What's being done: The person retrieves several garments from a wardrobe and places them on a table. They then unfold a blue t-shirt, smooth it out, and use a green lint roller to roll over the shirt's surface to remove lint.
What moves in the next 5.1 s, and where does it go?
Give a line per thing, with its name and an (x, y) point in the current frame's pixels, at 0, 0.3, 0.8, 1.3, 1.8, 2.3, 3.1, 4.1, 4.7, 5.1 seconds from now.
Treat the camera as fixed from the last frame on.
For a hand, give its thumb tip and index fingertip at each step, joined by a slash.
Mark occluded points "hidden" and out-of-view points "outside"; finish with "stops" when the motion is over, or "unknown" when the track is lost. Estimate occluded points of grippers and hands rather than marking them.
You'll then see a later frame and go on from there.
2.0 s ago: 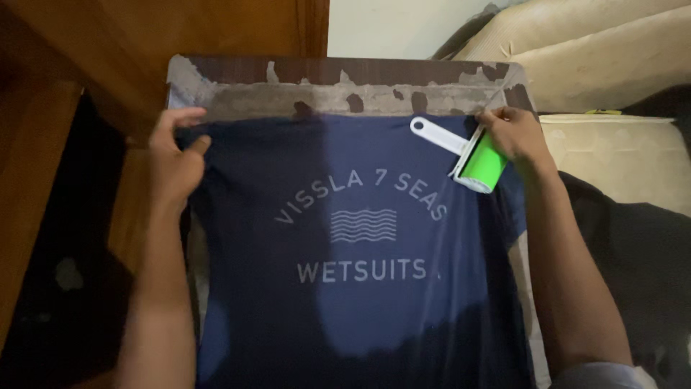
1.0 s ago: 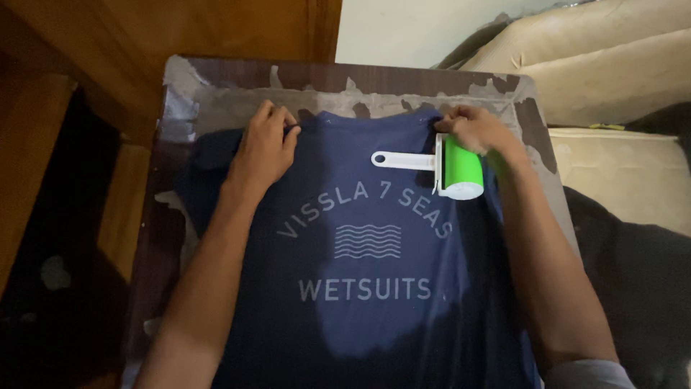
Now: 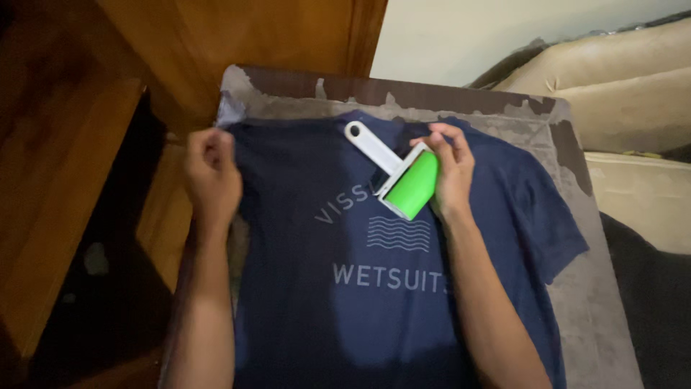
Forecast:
navy blue printed t-shirt: (391, 276) (394, 282) (391, 282) (397, 282) (397, 279) (396, 284) (374, 271) (357, 283) (368, 285) (372, 279)
green lint roller with white handle: (406, 180) (407, 182) (396, 220) (383, 219) stops
left hand: (227, 140)/(223, 139) (202, 141)/(205, 143) (200, 135)/(193, 136) (222, 169)/(203, 167) (203, 156)/(190, 149) (201, 142)/(196, 133) (513, 208)/(506, 171) (506, 199)/(496, 158) (323, 140)/(316, 114) (322, 136)/(311, 109)
right hand: (434, 135)/(430, 128) (435, 136)/(430, 129) (389, 171)/(378, 176) (358, 150)/(357, 142) (355, 101)/(359, 100) (354, 107)/(354, 105) (557, 194)/(567, 199) (569, 167)/(586, 164) (488, 129)/(494, 123) (492, 123)/(495, 120)

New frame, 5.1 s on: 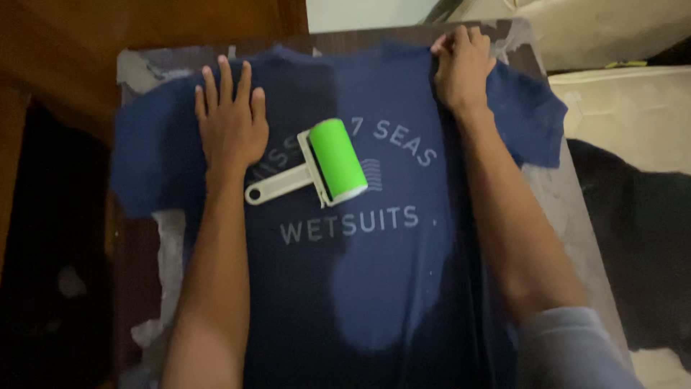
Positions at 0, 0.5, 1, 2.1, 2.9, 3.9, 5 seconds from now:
navy blue printed t-shirt: (350, 238) (351, 242) (349, 266) (342, 258) (351, 252) stops
green lint roller with white handle: (327, 165) (327, 165) (327, 165) (327, 165) (327, 165) (322, 176) (438, 151)
left hand: (258, 94)/(240, 65) (311, 275)/(295, 233) outside outside outside (246, 219)/(222, 188) (361, 225)/(353, 185)
right hand: (440, 50)/(442, 46) (395, 269)/(411, 215) outside outside outside (295, 220)/(300, 203) (447, 187)/(449, 169)

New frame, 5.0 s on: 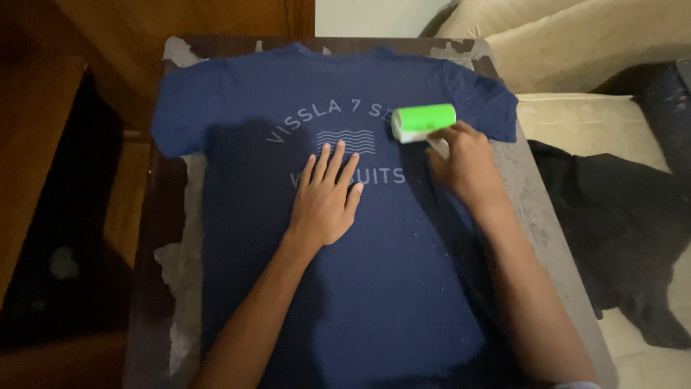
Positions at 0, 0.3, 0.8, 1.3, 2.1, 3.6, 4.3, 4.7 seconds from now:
green lint roller with white handle: (424, 123) (432, 165) (419, 109) (454, 183) (451, 158) (431, 80) (424, 90) (419, 70)
left hand: (360, 186)/(354, 154) (360, 182)/(354, 154) (360, 155)/(349, 138) (361, 150)/(347, 120) (369, 155)/(352, 119) (389, 226)/(383, 209) (310, 131)/(300, 107) (311, 135)/(299, 108)
right hand: (431, 152)/(433, 137) (453, 182)/(444, 168) (430, 135)/(426, 122) (472, 174)/(472, 168) (468, 153)/(467, 144) (450, 73)/(470, 73) (443, 94)/(441, 81) (420, 82)/(427, 73)

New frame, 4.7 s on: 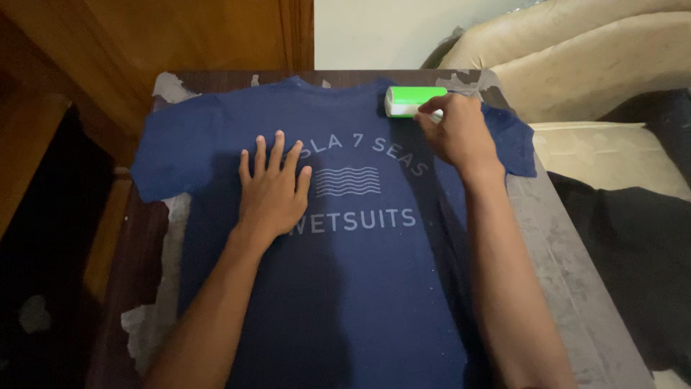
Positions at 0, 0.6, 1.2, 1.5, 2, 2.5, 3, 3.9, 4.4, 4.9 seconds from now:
green lint roller with white handle: (416, 103) (415, 115) (424, 150) (410, 95) (407, 146) (364, 101) (389, 179) (376, 158) (370, 132) (364, 107)
right hand: (418, 115)/(424, 106) (427, 123)/(431, 115) (436, 143)/(438, 136) (412, 118)/(414, 105) (419, 136)/(424, 127) (367, 116)/(378, 113) (396, 166)/(403, 154) (392, 157)/(390, 149) (387, 143)/(387, 132) (369, 126)/(376, 114)

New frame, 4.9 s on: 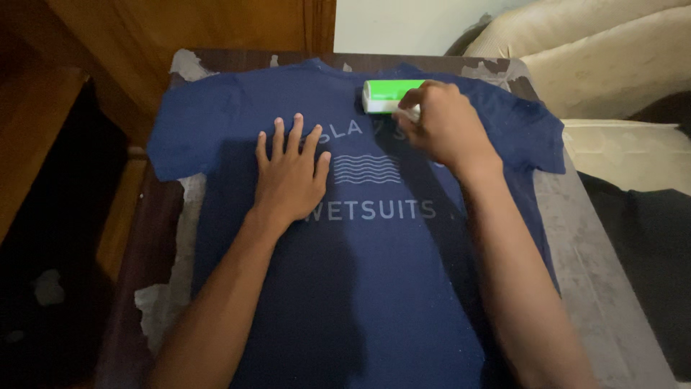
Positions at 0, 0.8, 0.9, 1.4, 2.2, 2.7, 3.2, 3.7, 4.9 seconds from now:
green lint roller with white handle: (393, 96) (392, 85) (391, 90) (393, 110) (379, 94) (379, 98) (390, 129) (389, 112) (387, 86)
right hand: (397, 116)/(405, 104) (392, 107)/(396, 97) (397, 113)/(402, 101) (406, 117)/(411, 109) (392, 98)/(402, 90) (394, 98)/(402, 94) (404, 98)/(415, 94) (409, 110)/(421, 97) (391, 103)/(401, 95)

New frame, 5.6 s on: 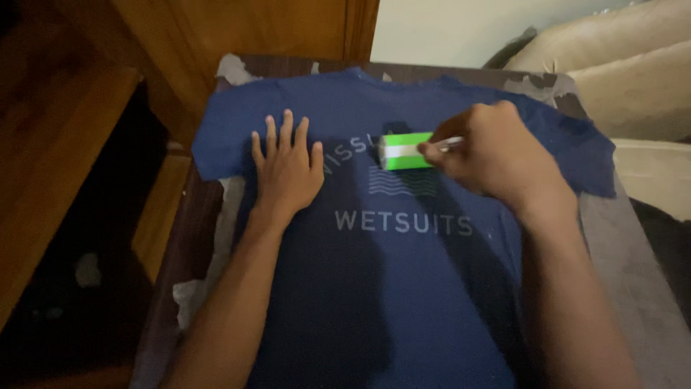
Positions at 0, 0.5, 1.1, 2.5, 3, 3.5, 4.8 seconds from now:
green lint roller with white handle: (409, 150) (401, 109) (338, 143) (314, 74) (298, 69) (307, 87) (305, 106)
left hand: (318, 146)/(302, 119) (315, 142)/(272, 115) (296, 137)/(267, 112) (287, 129)/(260, 106) (285, 131)/(257, 106) (282, 129)/(263, 104) (282, 129)/(270, 103)
right hand: (429, 151)/(432, 138) (403, 137)/(409, 127) (354, 144)/(362, 133) (311, 94)/(319, 82) (295, 95)/(302, 85) (302, 100)/(320, 89) (312, 91)/(328, 87)

